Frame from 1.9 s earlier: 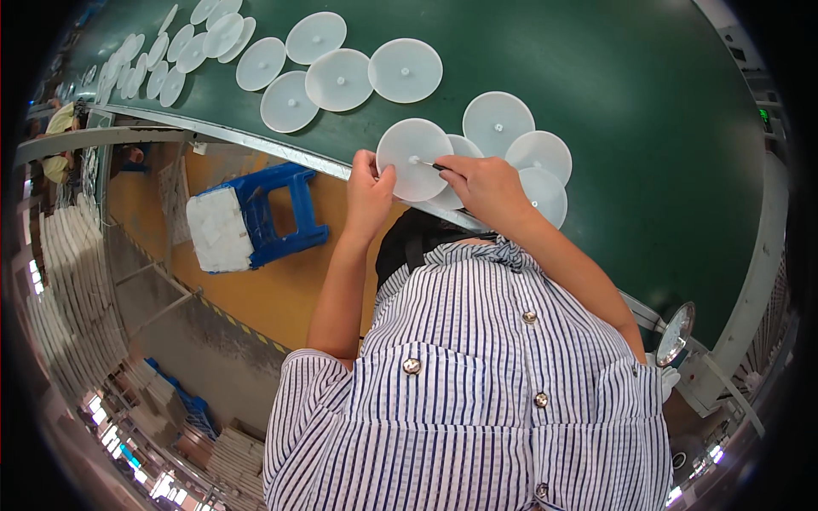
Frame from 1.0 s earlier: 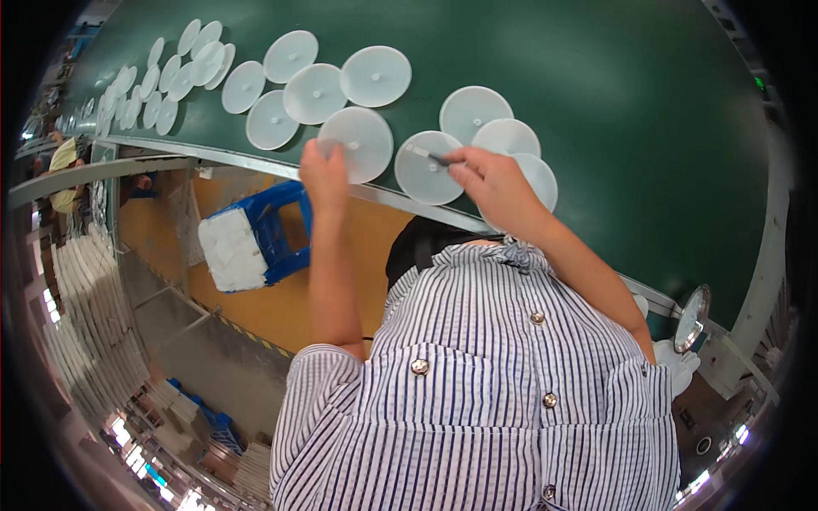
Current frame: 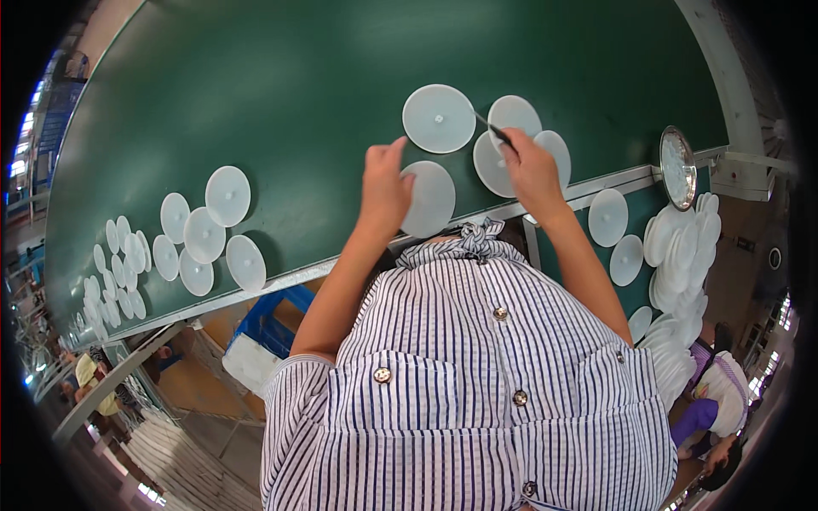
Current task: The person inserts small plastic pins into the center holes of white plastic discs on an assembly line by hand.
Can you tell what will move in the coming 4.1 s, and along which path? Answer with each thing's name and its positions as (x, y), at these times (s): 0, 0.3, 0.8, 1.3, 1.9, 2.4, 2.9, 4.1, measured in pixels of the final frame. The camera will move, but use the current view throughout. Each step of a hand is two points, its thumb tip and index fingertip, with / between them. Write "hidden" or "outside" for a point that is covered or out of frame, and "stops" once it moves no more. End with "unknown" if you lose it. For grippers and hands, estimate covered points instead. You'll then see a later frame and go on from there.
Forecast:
thin black-handled metal tool: (497, 132) (418, 190) (409, 195) (374, 188) (392, 162) (406, 142) (382, 164) (415, 202)
white plastic disc: (423, 198) (392, 194) (386, 194) (364, 187) (331, 188) (200, 246) stops
white plastic disc: (438, 119) (438, 119) (438, 119) (438, 119) (438, 119) (438, 119) (378, 159) (226, 206)
white plastic disc: (514, 124) (493, 119) stops
white plastic disc: (502, 165) (502, 165) (502, 165) (502, 165) (502, 165) (502, 165) (502, 165) (407, 201)
left hand: (410, 178)/(404, 146) (365, 181)/(366, 170) (370, 189)/(377, 174) (348, 185)/(351, 177) (315, 179)/(314, 173) (345, 150)/(323, 132) (359, 162)/(359, 143) (395, 209)/(391, 193)
right hand: (500, 151)/(495, 132) (434, 199)/(421, 189) (420, 200)/(408, 192) (394, 202)/(381, 191) (377, 202)/(373, 197) (419, 150)/(408, 145) (399, 180)/(389, 172) (433, 206)/(421, 201)

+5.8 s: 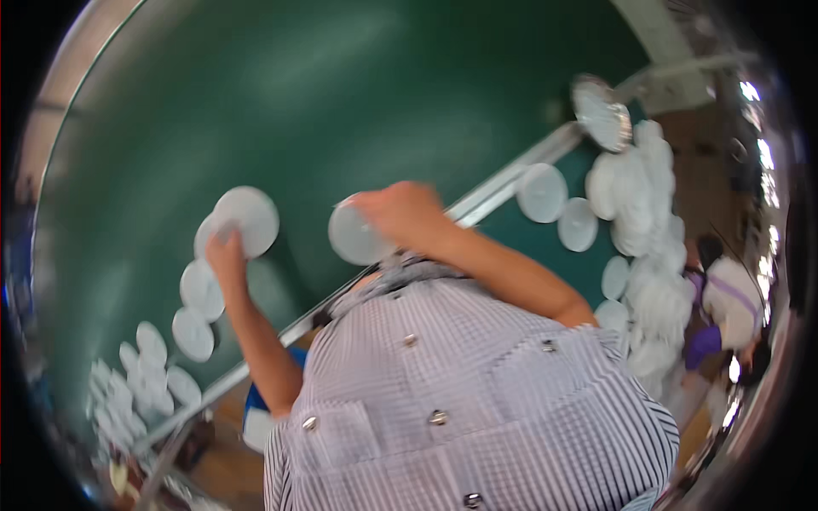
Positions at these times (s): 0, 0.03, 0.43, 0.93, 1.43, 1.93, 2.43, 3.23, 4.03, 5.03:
thin black-handled metal tool: hidden hidden (373, 233) (371, 238) (340, 247) (334, 251) (308, 269) (579, 216) (660, 272) (598, 224)
white plastic disc: (245, 221) (244, 226) (211, 276) stops
white plastic disc: (363, 230) (363, 230) (363, 230) (349, 242) (317, 253) (306, 264) (283, 286) (196, 368) stops
white plastic disc: (542, 193) (542, 193) (542, 193) (542, 193) (542, 193) (542, 193) (542, 193) (542, 193) (510, 186) (418, 164)
white plastic disc: (576, 225) (576, 225) (576, 225) (576, 225) (576, 225) (576, 225) (576, 225) (574, 220) (429, 231) (429, 231)
pile of white plastic discs: (622, 192) (622, 192) (622, 192) (622, 192) (622, 192) (622, 192) (622, 192) (622, 192) (622, 192) (588, 191)
left hand: (237, 228)/(226, 219) (229, 232)/(213, 224) (333, 241)/(311, 223) (340, 245)/(329, 234) (309, 258)/(298, 246) (303, 263)/(294, 251) (282, 287)/(278, 270) (321, 207)/(304, 175) (501, 190)/(521, 151) (537, 174)/(553, 155)
right hand: (355, 219)/(342, 210) (370, 215)/(358, 207) (385, 238)/(377, 232) (384, 239)/(373, 231) (351, 252)/(341, 245) (343, 255)/(335, 249) (315, 277)/(304, 270) (572, 210)/(562, 209) (655, 265)/(655, 259) (595, 226)/(597, 218)

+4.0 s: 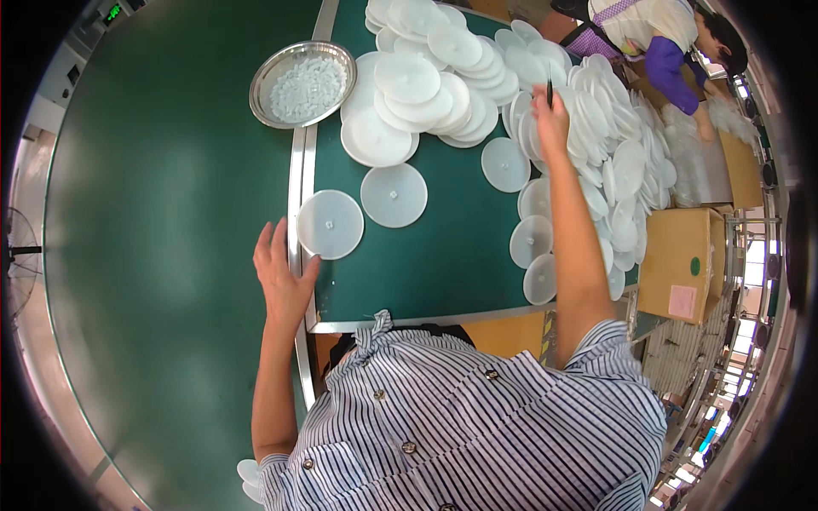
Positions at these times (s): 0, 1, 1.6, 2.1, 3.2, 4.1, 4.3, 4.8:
thin black-handled metal tool: (550, 95) (434, 143) (377, 211) (356, 240) (273, 381) (264, 324) (266, 331) (266, 357)
white plastic disc: (330, 224) (275, 278) (275, 278) (275, 278) (275, 278) (268, 300) (271, 308) (269, 340)
white plastic disc: (394, 195) (394, 195) (394, 195) (394, 195) (259, 409) (245, 493) stops
pile of white plastic discs: (409, 100) (380, 147) (307, 213) (283, 251) (279, 301) stops
left hand: (312, 261)/(283, 223) (327, 197)/(320, 166) (255, 260)/(243, 234) (286, 329)/(265, 321) (268, 389)/(258, 379) (265, 337)/(245, 334) (264, 341)/(247, 338) (269, 364)/(255, 352)
right hand: (537, 96)/(532, 88) (432, 150)/(428, 138) (388, 220)/(378, 198) (361, 257)/(355, 242) (284, 381)/(277, 375) (271, 326)/(266, 320) (273, 332)/(269, 327) (273, 356)/(269, 353)

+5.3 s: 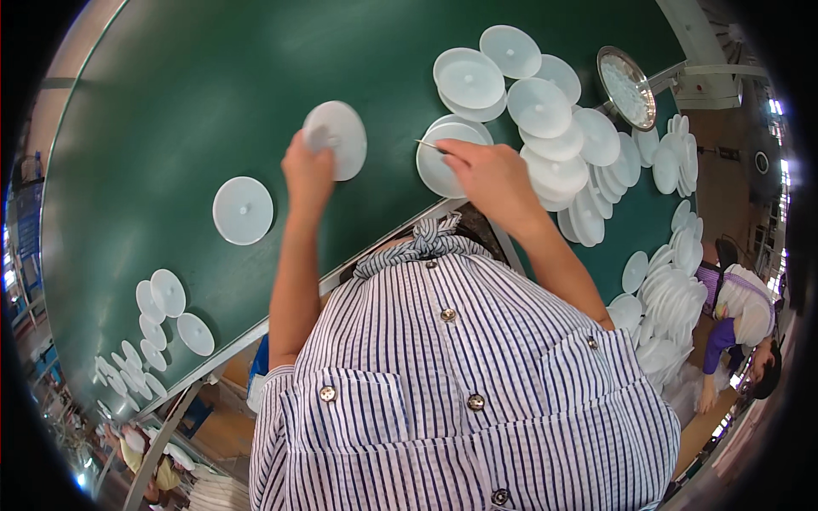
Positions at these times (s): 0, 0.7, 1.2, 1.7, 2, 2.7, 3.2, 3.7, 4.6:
thin black-handled metal tool: (437, 148) (438, 186) (397, 181) (444, 181) (431, 178) (380, 196) (438, 112) (417, 112) (362, 168)
white plastic disc: (335, 141) (282, 162) stops
white plastic disc: (452, 158) (420, 173) (393, 177) (337, 183) (322, 192) stops
white plastic disc: (460, 143) (460, 143) (460, 143) (460, 143) (416, 174) (330, 216) (221, 295) (174, 354) (174, 354)
white plastic disc: (469, 79) (469, 79) (469, 79) (469, 79) (469, 79) (469, 79) (469, 79) (377, 123) (304, 194)
left hand: (327, 150)/(318, 130) (409, 187)/(399, 159) (373, 179)/(371, 157) (342, 170)/(325, 148) (393, 183)/(379, 163) (351, 201)/(344, 177) (214, 290)/(199, 295) (394, 127)/(370, 119) (322, 183)/(314, 161)
right hand: (449, 163)/(439, 150) (451, 191)/(444, 181) (418, 196)/(408, 185) (454, 189)/(447, 180) (442, 189)/(437, 180) (395, 204)/(383, 193) (446, 117)/(441, 111) (430, 116)/(422, 108) (374, 174)/(359, 162)

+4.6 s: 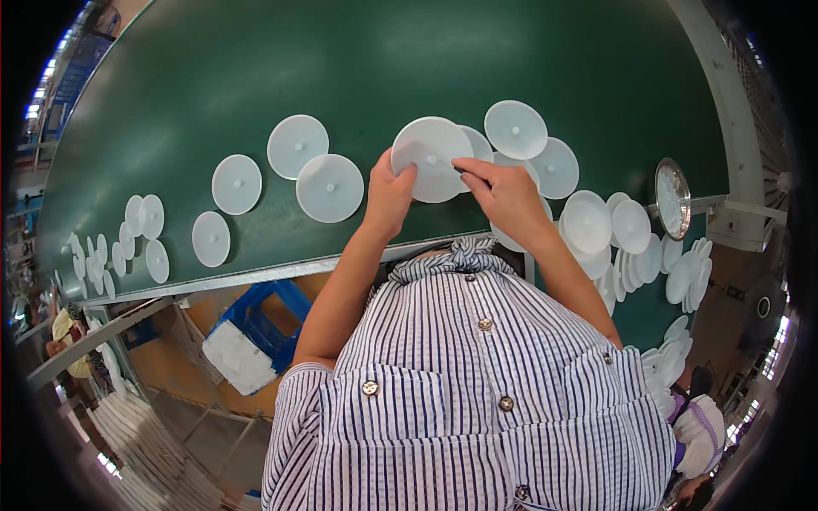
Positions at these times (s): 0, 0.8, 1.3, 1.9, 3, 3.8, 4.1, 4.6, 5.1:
thin black-handled metal tool: (460, 170) (443, 180) (370, 190) (444, 168) (411, 161) (425, 197) (404, 196) (476, 211) (450, 215)
white plastic disc: (431, 160) (409, 175) (342, 203) (250, 242) (237, 245) stops
white plastic disc: (465, 156) (465, 156) (465, 156) (465, 156) (348, 152) (301, 166) stops
white plastic disc: (514, 176) (514, 176) (514, 176) (514, 176) (514, 176) (406, 195) (396, 194) (302, 212) (302, 212)
white plastic disc: (518, 224) (518, 224) (518, 224) (518, 224) (518, 224) (518, 224) (518, 224) (518, 224) (430, 213)
left hand: (416, 167)/(413, 147) (398, 182)/(395, 158) (339, 198)/(332, 177) (250, 230)/(226, 226) (334, 158)/(326, 143) (403, 206)/(401, 188) (370, 200)/(366, 176) (364, 210)/(345, 191) (416, 222)/(406, 209)
right hand: (468, 179)/(459, 165) (453, 189)/(442, 178) (395, 198)/(376, 187) (454, 174)/(448, 168) (431, 174)/(421, 165) (436, 201)/(427, 195) (428, 203)/(415, 196) (486, 217)/(480, 212) (460, 221)/(454, 215)

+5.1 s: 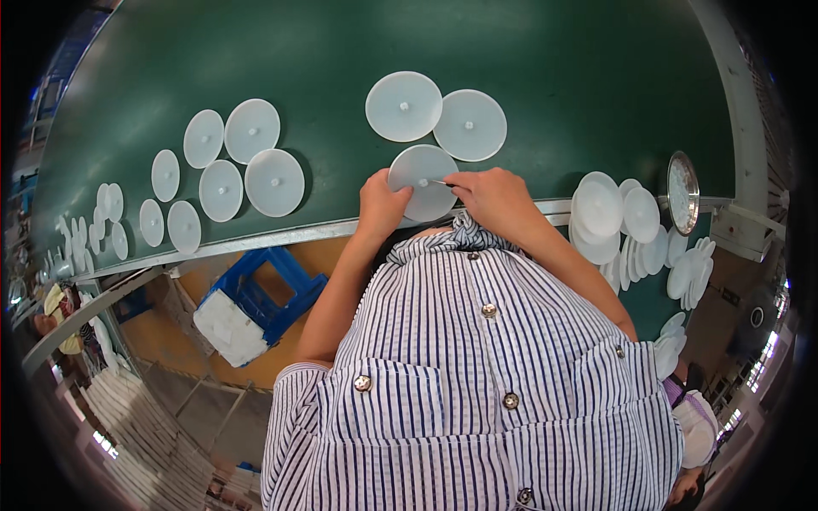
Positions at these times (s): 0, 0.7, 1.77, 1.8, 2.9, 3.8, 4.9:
thin black-handled metal tool: (446, 184) (394, 179) (384, 121) (382, 123) (390, 117) (406, 145) (391, 118)
white plastic disc: (423, 183) (382, 177) (248, 175) stops
white plastic disc: (404, 106) (404, 106) (358, 123) (358, 125) (257, 115) (230, 122) (230, 122)
white plastic disc: (469, 125) (469, 125) (469, 125) (469, 125) (469, 125) (372, 132) (489, 113)
left hand: (408, 190)/(398, 175) (371, 187)/(364, 161) (352, 132)/(331, 102) (350, 133)/(329, 103) (244, 119)/(235, 110) (375, 153)/(352, 125) (361, 106)/(360, 95)
right hand: (457, 192)/(450, 184) (411, 190)/(401, 178) (396, 127)/(392, 121) (393, 129)/(390, 123) (402, 124)/(394, 115) (416, 152)/(410, 146) (398, 136)/(389, 119)

